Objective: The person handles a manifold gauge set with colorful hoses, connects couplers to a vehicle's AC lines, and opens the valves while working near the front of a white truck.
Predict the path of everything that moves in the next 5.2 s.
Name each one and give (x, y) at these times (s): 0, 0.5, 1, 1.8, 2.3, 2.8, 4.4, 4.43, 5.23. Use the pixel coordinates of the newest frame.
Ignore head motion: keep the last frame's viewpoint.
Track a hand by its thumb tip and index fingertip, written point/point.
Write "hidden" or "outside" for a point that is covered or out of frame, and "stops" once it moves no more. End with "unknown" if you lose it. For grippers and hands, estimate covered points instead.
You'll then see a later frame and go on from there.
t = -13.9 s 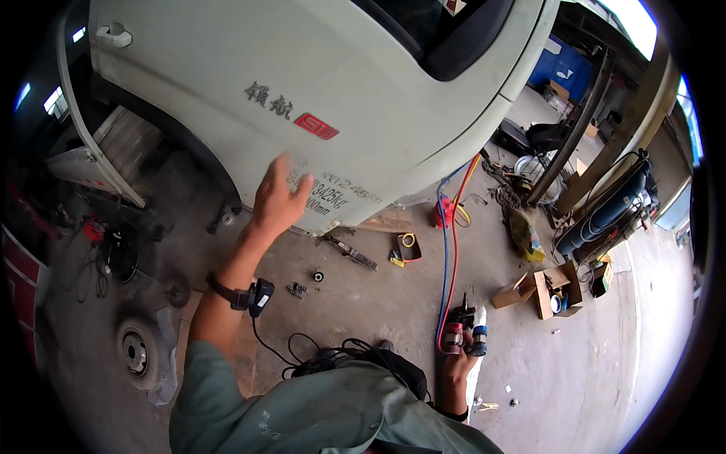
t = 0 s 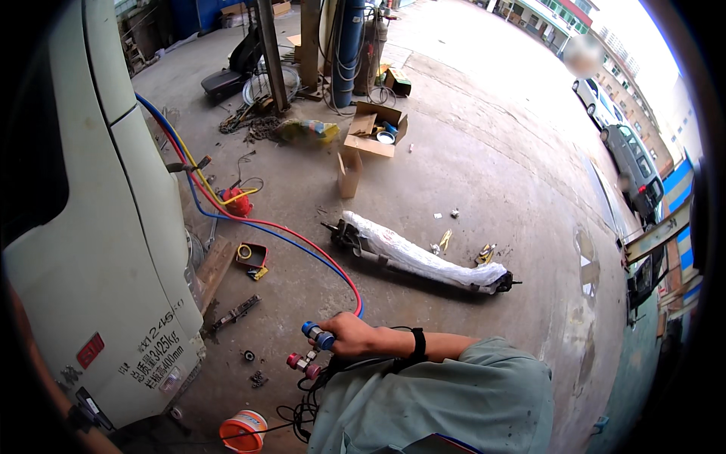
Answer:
red and blue AC hoses with quick couplers: (311, 350) (336, 339) (341, 332) (262, 297) (219, 381) (195, 446) outside outside outside
right hand: (321, 341)/(314, 335) (337, 336)/(330, 335) (331, 330)/(344, 331) (269, 308)/(273, 308) (222, 389)/(236, 395) outside unknown

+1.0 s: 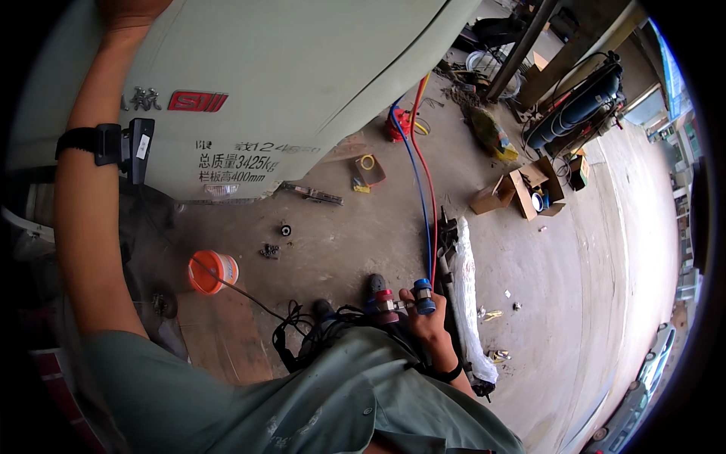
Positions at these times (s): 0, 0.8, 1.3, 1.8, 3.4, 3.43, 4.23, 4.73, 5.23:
red and blue AC hoses with quick couplers: (405, 302) (385, 218) (298, 245) (179, 255) (113, 271) (114, 272) (105, 289) (117, 292) (102, 278)
white tilting truck cab: (238, 57) (238, 57) (238, 57) (238, 57) (238, 57) (238, 57) outside outside (140, 40)
right hand: (402, 294)/(407, 303) (380, 230)/(382, 233) (281, 249)/(290, 266) (171, 277)/(175, 275) unknown

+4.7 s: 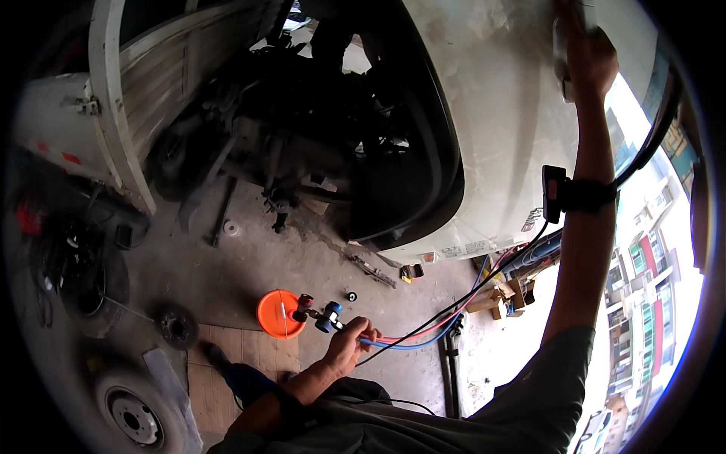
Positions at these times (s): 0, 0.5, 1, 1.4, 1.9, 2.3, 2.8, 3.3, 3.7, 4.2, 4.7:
red and blue AC hoses with quick couplers: (318, 314) (270, 286) (219, 288) (204, 296) (211, 287) (236, 284) (328, 347) (356, 358) (385, 384) (420, 367) (466, 346)
white tilting truck cab: (533, 131) (497, 142) (410, 123) (394, 135) (377, 125) stops
left hand: (365, 321)/(369, 331) (319, 297)/(322, 309) (259, 293)/(265, 308) (238, 299)/(247, 314) (247, 295)/(254, 306) (280, 303)/(288, 309) (371, 370)/(371, 375) (383, 387)/(384, 385) (390, 410)/(394, 404) (435, 384)/(442, 384) (473, 356)/(478, 358)
right hand: (562, 11)/(582, 33) outside/(494, 6) (256, 110)/(267, 97) (244, 132)/(248, 121) (242, 191)/(244, 166) (279, 303)/(274, 299) (372, 368)/(359, 362) (375, 381)/(372, 373) (394, 408)/(394, 392) (455, 426)/(455, 420) (492, 406)/(492, 403)

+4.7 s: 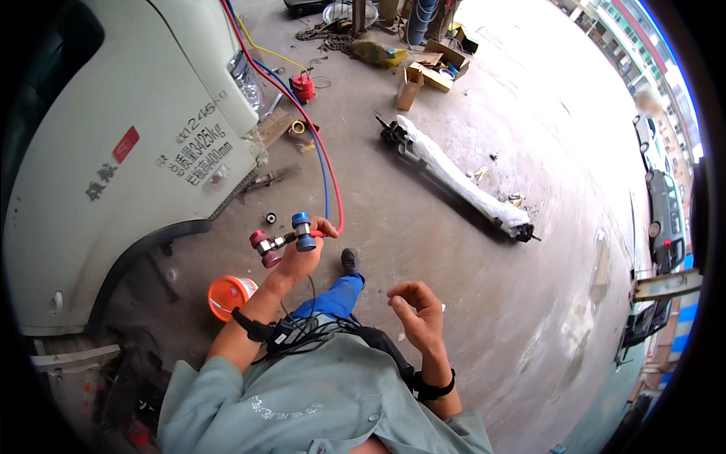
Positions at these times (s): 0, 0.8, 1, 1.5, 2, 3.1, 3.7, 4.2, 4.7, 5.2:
red and blue AC hoses with quick couplers: (285, 239) (363, 111) (371, 97) (359, 75) (337, 55) (320, 47) (316, 45) (317, 51) (306, 77) (286, 108)
left hand: (318, 235)/(328, 232) (368, 120)/(368, 126) (377, 99)/(375, 107) (357, 85)/(353, 85) (338, 70)/(335, 75) (325, 57)/(324, 62) (323, 59)/(322, 64) (326, 62)/(325, 67) (314, 89)/(313, 92) (292, 115)/(291, 118)
right hand: (396, 298)/(397, 292) (434, 120)/(433, 120) (420, 94)/(418, 95) (374, 63)/(371, 63) (341, 49)/(349, 49) (322, 44)/(332, 51) (313, 37)/(315, 36) (314, 41)/(319, 41) (301, 63)/(308, 68) (285, 96)/(284, 99)

